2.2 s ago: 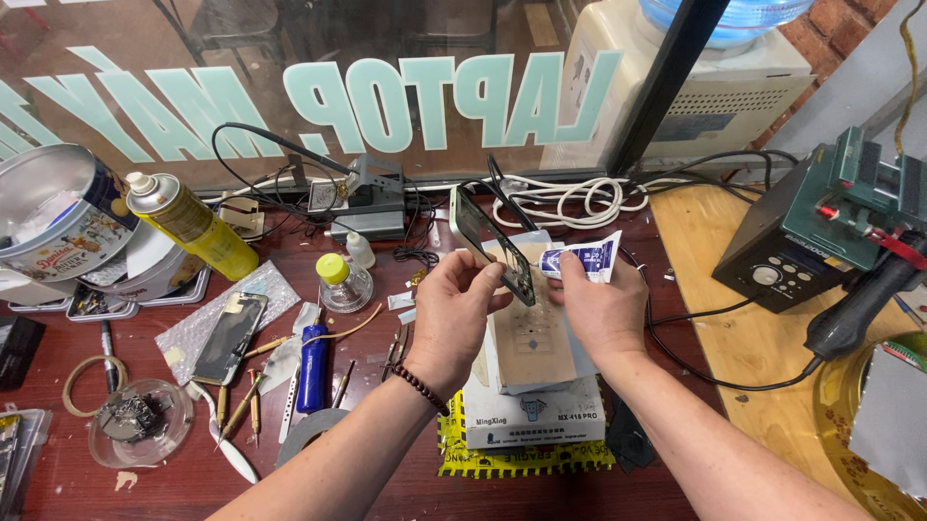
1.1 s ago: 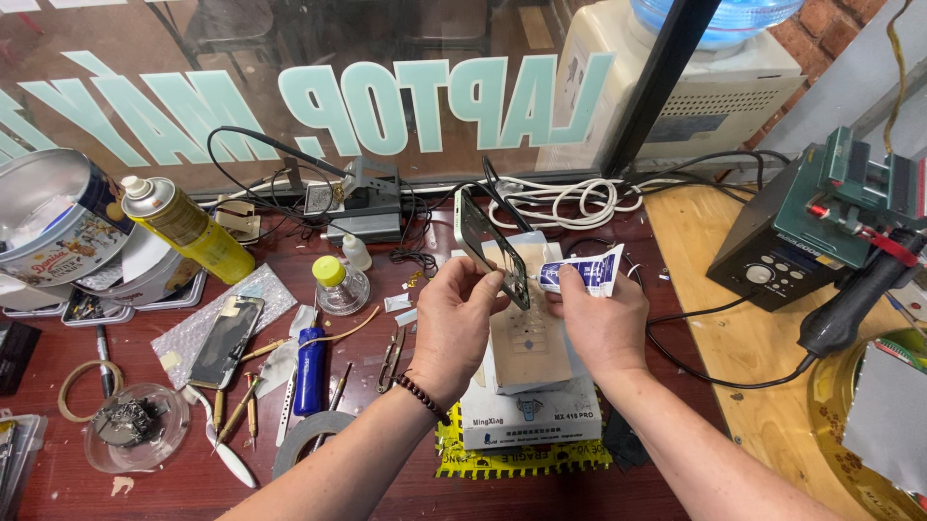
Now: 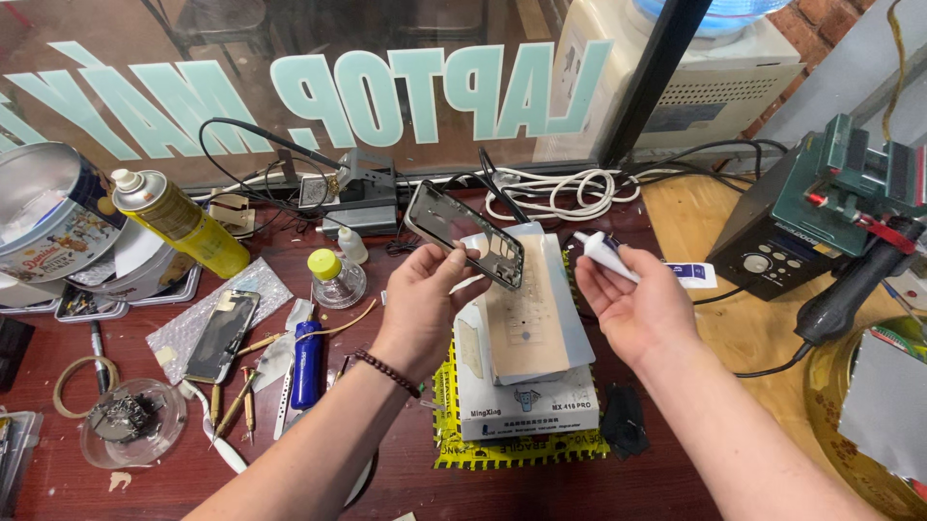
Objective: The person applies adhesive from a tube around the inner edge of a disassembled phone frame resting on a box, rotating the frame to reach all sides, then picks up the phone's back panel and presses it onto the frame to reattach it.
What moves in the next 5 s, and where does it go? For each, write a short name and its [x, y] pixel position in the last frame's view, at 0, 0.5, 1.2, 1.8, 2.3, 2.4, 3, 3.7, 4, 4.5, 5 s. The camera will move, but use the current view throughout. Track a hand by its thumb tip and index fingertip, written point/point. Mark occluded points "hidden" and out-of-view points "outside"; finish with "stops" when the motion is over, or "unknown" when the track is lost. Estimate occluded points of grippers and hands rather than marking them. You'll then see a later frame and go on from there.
disassembled phone frame: [465, 234] [487, 202] [491, 206] [498, 207] [497, 211] [498, 211] [491, 222] [521, 300] [528, 310] stops
white and blue adhesive tube: [637, 266] [654, 253] [644, 264] [640, 271] [639, 273] [640, 273] [637, 280] [659, 287] [677, 301] [671, 300] [630, 242]
left hand: [462, 250]/[470, 253] [456, 220]/[464, 225] [462, 220]/[473, 225] [465, 226]/[479, 227] [465, 231]/[476, 230] [465, 230]/[477, 230] [462, 235]/[476, 238] [486, 286]/[493, 289] [497, 293]/[501, 295] stops
right hand: [625, 247]/[606, 249] [664, 247]/[645, 236] [652, 256]/[630, 250] [648, 264]/[625, 257] [647, 265]/[625, 259] [647, 265]/[625, 260] [645, 270]/[623, 265] [668, 278]/[646, 270] [687, 292]/[663, 284] [682, 295]/[656, 288] [599, 241]/[596, 233]

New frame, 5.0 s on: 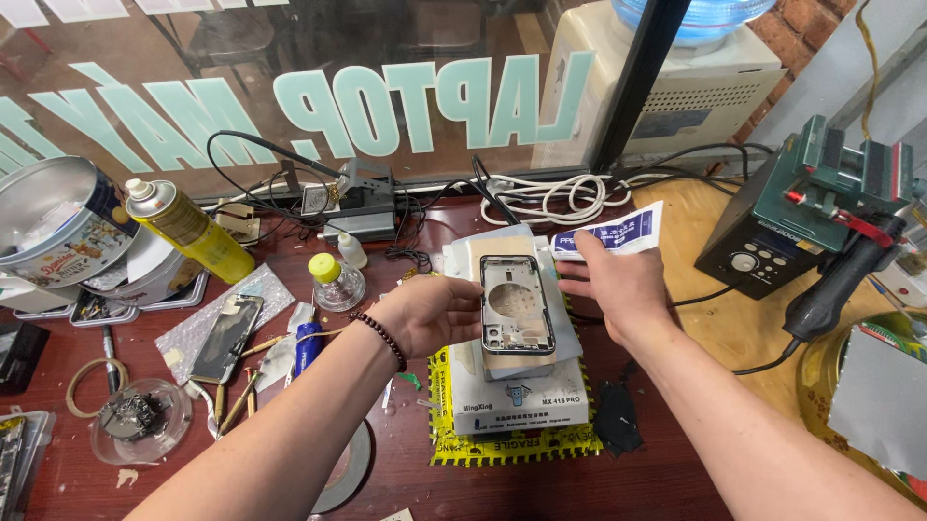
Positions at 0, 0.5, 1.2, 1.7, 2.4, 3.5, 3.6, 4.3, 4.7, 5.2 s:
white and blue adhesive tube: [608, 237] [592, 237] [591, 237] [588, 238] [589, 234] [590, 239] [590, 239] [605, 241] [630, 231] [636, 239]
right hand: [579, 237]/[577, 230] [568, 237]/[562, 238] [566, 236]/[563, 235] [567, 238]/[560, 242] [568, 236]/[561, 237] [570, 239]/[565, 239] [570, 239]/[564, 239] [582, 241]/[577, 246] [600, 225]/[595, 226] [610, 231]/[601, 235]

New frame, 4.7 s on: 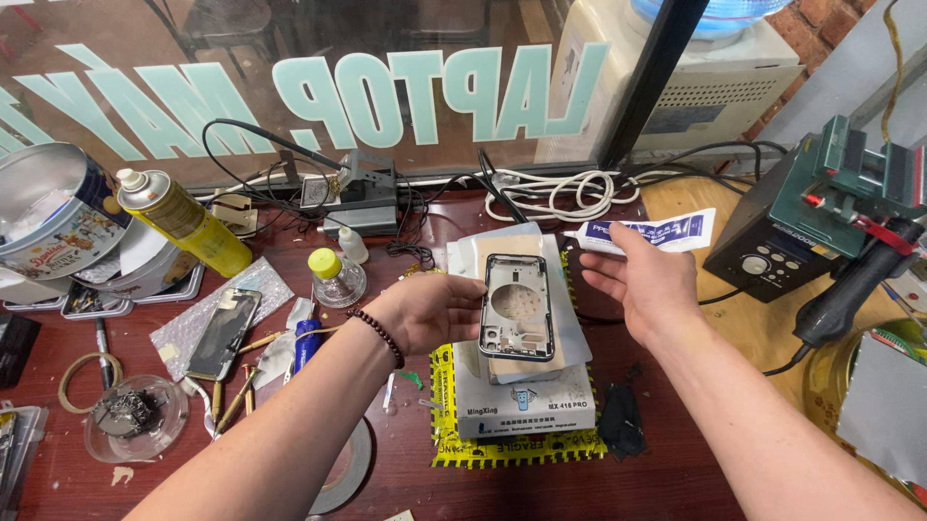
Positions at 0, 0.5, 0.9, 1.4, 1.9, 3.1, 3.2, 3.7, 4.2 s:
disassembled phone frame: [516, 307] [514, 311] [513, 310] [502, 314] [502, 318] [484, 286] [483, 284] [500, 291] [496, 293]
white and blue adhesive tube: [646, 234] [652, 243] [664, 248] [674, 258] [670, 266] [671, 285] [670, 285] [668, 260] [654, 263]
left hand: [482, 287]/[487, 291] [481, 288]/[488, 295] [483, 286]/[493, 292] [478, 287]/[493, 292] [445, 302]/[458, 301] [423, 300]/[446, 291] [419, 294]/[446, 288] [426, 278]/[463, 282] [430, 284]/[467, 283]
right hand: [616, 228]/[610, 228] [625, 234]/[614, 237] [636, 237]/[628, 241] [647, 247]/[632, 250] [645, 256]/[630, 259] [644, 271]/[629, 274] [642, 271]/[629, 274] [642, 248]/[627, 250] [629, 252]/[618, 254]

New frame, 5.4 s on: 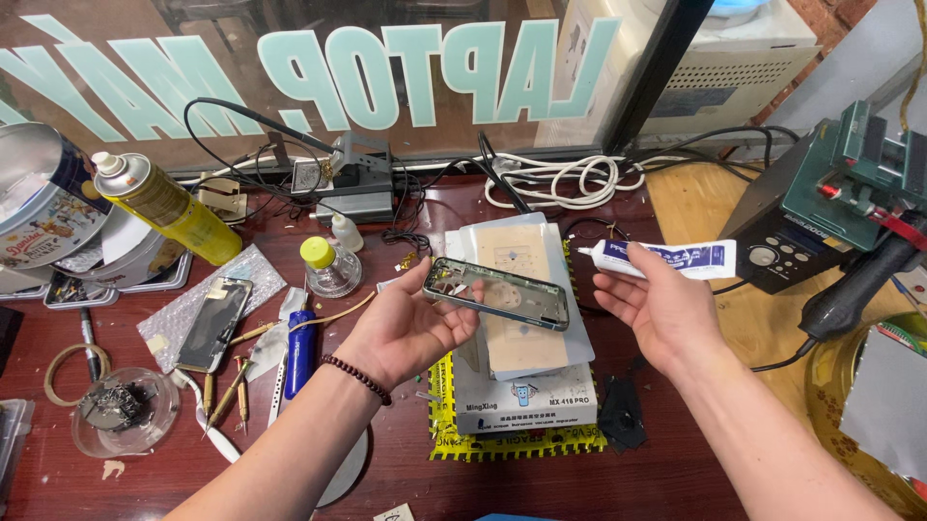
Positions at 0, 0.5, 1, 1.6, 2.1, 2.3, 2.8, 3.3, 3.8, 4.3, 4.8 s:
white and blue adhesive tube: [662, 259] [590, 215] [513, 200] [503, 202] [505, 204] [505, 206] [507, 209] [513, 212] [520, 215] [528, 218] [537, 221]
left hand: [425, 260]/[466, 273] [431, 242]/[459, 265] stops
right hand: [633, 248]/[620, 252] [551, 223]/[552, 213] [483, 216]/[489, 208] [477, 219]/[484, 217] [480, 220]/[486, 221] [481, 220]/[487, 223] [482, 233]/[485, 228] [489, 227]/[498, 229] [494, 228]/[504, 230] [503, 232]/[514, 233] [510, 236]/[518, 240]

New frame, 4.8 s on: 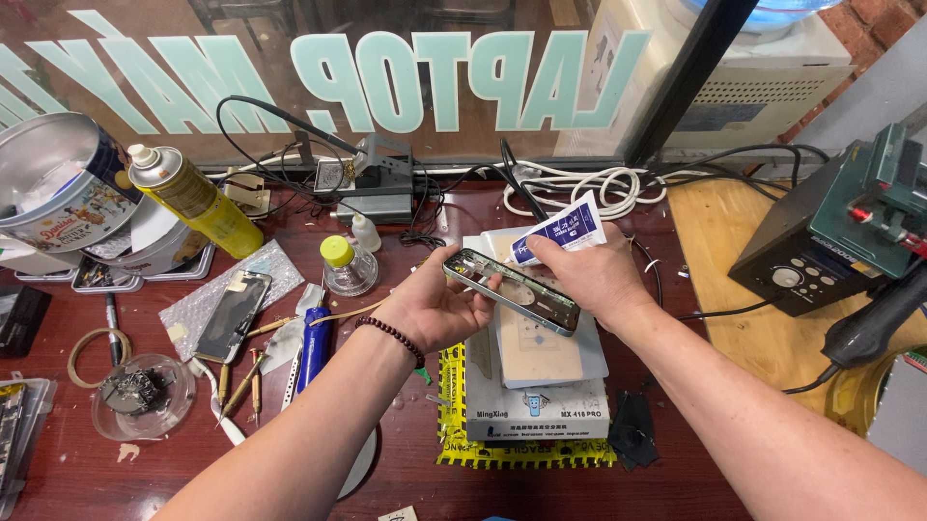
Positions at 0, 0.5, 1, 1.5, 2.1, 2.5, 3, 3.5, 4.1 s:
white and blue adhesive tube: [559, 232] [567, 237] [570, 237] [575, 241] [581, 244] [587, 247] [595, 251] [604, 253] [614, 259]
right hand: [532, 245]/[539, 249] [540, 247]/[542, 255] [542, 247]/[543, 259] [548, 250]/[548, 259] [553, 250]/[553, 260] [558, 256]/[558, 265] [566, 258]/[563, 265] [574, 261]/[573, 270] [586, 266]/[585, 270]

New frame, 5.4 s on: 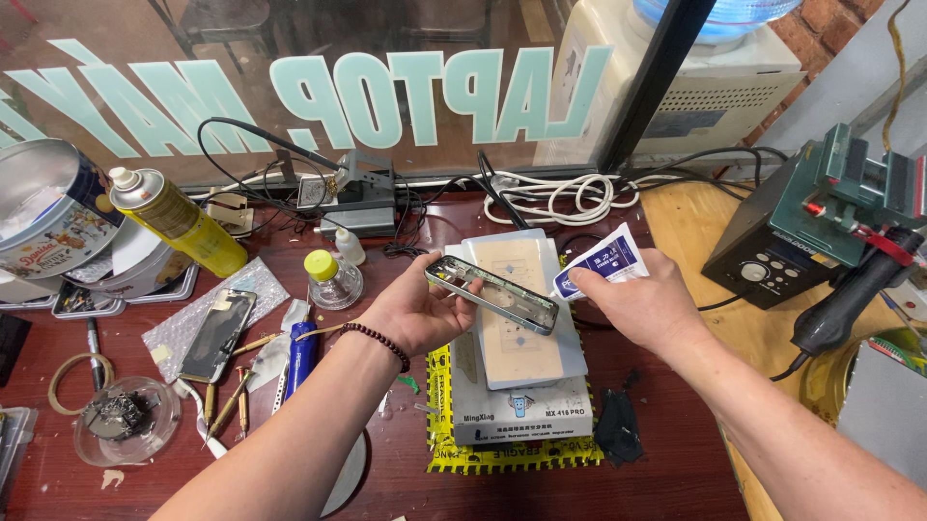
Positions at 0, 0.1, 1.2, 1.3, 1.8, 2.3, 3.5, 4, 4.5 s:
disassembled phone frame: [491, 294] [491, 294] [511, 287] stops
white and blue adhesive tube: [600, 265] [599, 263] [721, 249] [726, 247] [514, 235] [192, 328] [204, 352] [222, 347] [230, 350]
small white tube cap: hidden hidden hidden hidden hidden hidden [433, 273] [372, 256] [283, 231]
left hand: [436, 252]/[457, 275] [436, 252]/[460, 275] [475, 207]/[481, 237] [474, 206]/[471, 239] [316, 241]/[349, 247] [190, 258]/[223, 270] [218, 321]/[228, 316] [237, 307]/[254, 310] [235, 297]/[271, 313]
right hand: [578, 278]/[588, 285] [577, 277]/[588, 281] [685, 236]/[664, 246] [685, 238]/[672, 240] [494, 233]/[501, 209] [199, 302]/[152, 268] [386, 330]/[408, 311] [424, 296]/[429, 285] [285, 216]/[293, 212]

